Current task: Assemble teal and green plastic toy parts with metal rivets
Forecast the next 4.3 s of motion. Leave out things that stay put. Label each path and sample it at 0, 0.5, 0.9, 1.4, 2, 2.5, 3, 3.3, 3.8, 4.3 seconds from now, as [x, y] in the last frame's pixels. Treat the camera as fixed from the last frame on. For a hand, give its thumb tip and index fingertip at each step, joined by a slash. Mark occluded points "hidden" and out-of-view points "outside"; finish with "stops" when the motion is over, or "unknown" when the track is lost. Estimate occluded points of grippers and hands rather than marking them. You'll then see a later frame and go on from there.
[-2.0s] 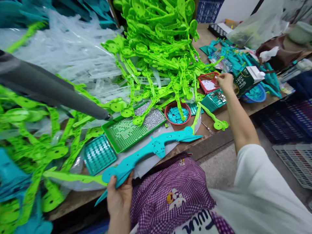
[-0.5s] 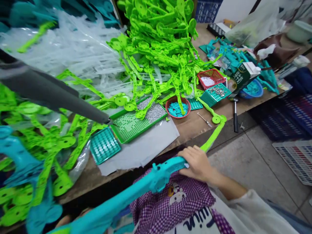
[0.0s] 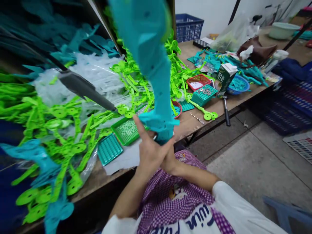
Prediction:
teal toy bow with green limbs: [160, 122] [150, 148] [146, 160] [145, 159] [144, 162] [144, 159] [145, 155] [144, 155] [150, 157] [154, 153]
left hand: [172, 134]/[136, 114] [147, 158]/[143, 138] [141, 169]/[143, 149] [139, 170]/[147, 161] [141, 170]/[150, 163] [139, 167]/[152, 157] [85, 191]/[87, 181] [107, 175]/[110, 173] [110, 169]/[112, 171] [121, 155]/[120, 152]
right hand: [141, 150]/[148, 134] [199, 118]/[199, 119] [210, 113]/[209, 111] [187, 126]/[184, 122] [188, 130]/[184, 131] [186, 125]/[184, 124] [186, 120]/[186, 120] [184, 118]/[183, 119] [171, 130]/[172, 133] [173, 126]/[173, 127]

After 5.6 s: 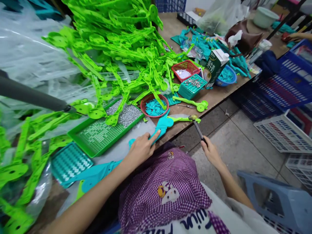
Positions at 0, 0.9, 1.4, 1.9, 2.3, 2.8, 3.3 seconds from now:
teal toy bow with green limbs: [136, 147] [138, 147] [137, 152] [137, 145] [135, 145] [142, 147] [148, 144]
small hammer with black handle: [199, 131] [187, 132] [199, 131] [219, 130] [229, 112] [147, 140] [99, 196]
left hand: [153, 143]/[158, 133] [153, 144]/[160, 132] [154, 145]/[159, 132] [151, 143]/[158, 134] [154, 141]/[160, 129] [154, 154]/[152, 141] [80, 214]/[69, 210]
right hand: [203, 143]/[202, 139] [195, 141]/[192, 138] [202, 138]/[199, 137] [211, 132]/[207, 133] [213, 115]/[204, 114] [171, 134]/[170, 135] [152, 167]/[147, 162]

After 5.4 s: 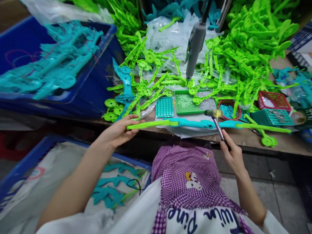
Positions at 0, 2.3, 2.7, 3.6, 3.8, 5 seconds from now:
teal toy bow with green limbs: [204, 124] [195, 125] [194, 124] [199, 129] stops
small hammer with black handle: [219, 130] [245, 134] [242, 133] [241, 146] [246, 147] [249, 149]
right hand: [221, 144]/[220, 132] [256, 124]/[256, 122] [236, 130]/[237, 126] [243, 156]/[242, 145] [246, 156]/[245, 145] [251, 157]/[252, 149]

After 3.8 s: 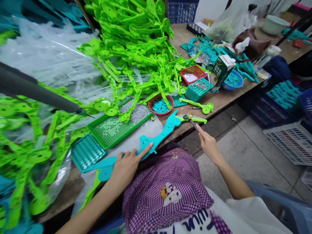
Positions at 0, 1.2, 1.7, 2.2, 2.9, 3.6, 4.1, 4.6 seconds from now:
teal toy bow with green limbs: [146, 146] [147, 146] [137, 140] [134, 142] [138, 151] [145, 162] [80, 213] outside
small hammer with black handle: [195, 127] [198, 127] [204, 129] [192, 119] [189, 127] stops
left hand: [132, 159]/[148, 146] [131, 162]/[144, 143] [124, 155]/[138, 138] [127, 159]/[142, 136] [48, 228]/[80, 211] outside/[82, 221] outside/[65, 228] outside
right hand: [198, 135]/[194, 126] [200, 135]/[199, 126] [205, 137]/[202, 128] [183, 123]/[179, 113] [165, 130]/[159, 129] [176, 123]/[176, 120] [121, 149]/[95, 155] [105, 123]/[74, 94]

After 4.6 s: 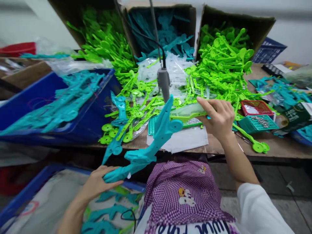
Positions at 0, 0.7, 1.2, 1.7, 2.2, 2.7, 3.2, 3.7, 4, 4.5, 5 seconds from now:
teal toy bow with green limbs: [139, 158] outside outside [76, 216] [92, 167] stops
teal bow body half: [120, 122] [120, 122] [120, 122] [120, 122] [120, 122] [120, 122] [120, 121] [118, 111] [117, 108] [141, 118] [178, 137]
left hand: [122, 178]/[119, 171] outside unknown
right hand: [193, 113]/[194, 94] [148, 159]/[145, 159] [153, 171]/[153, 169] [157, 173]/[157, 173] [174, 163]/[175, 166] [159, 136]/[158, 140] [155, 140]/[155, 144] [156, 152]/[154, 156] [144, 139]/[142, 141] [135, 123]/[135, 123] [169, 140]/[168, 139]

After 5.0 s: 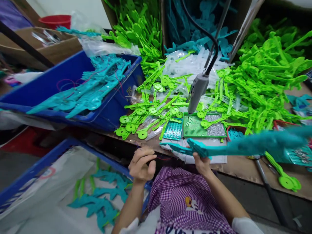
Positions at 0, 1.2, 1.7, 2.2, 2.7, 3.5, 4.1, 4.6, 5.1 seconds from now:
teal bow body half: [200, 150] [185, 134] [185, 130] [193, 134] [194, 131] [216, 131] [224, 119] stops
thin red string: hidden [154, 113] [167, 116] [160, 115] [144, 121] hidden hidden [187, 145] [187, 145]
left hand: [151, 157]/[155, 156] [154, 103]/[152, 107] [162, 108]/[160, 111] [159, 111]/[157, 113] [145, 116]/[143, 118] unknown
right hand: [192, 152]/[188, 148] [179, 134]/[178, 135] [182, 130]/[180, 131] [188, 135]/[185, 138] [192, 134]/[188, 136] [211, 134]/[204, 135] [223, 124]/[224, 128] [290, 146]/[285, 145] [293, 147]/[288, 143]

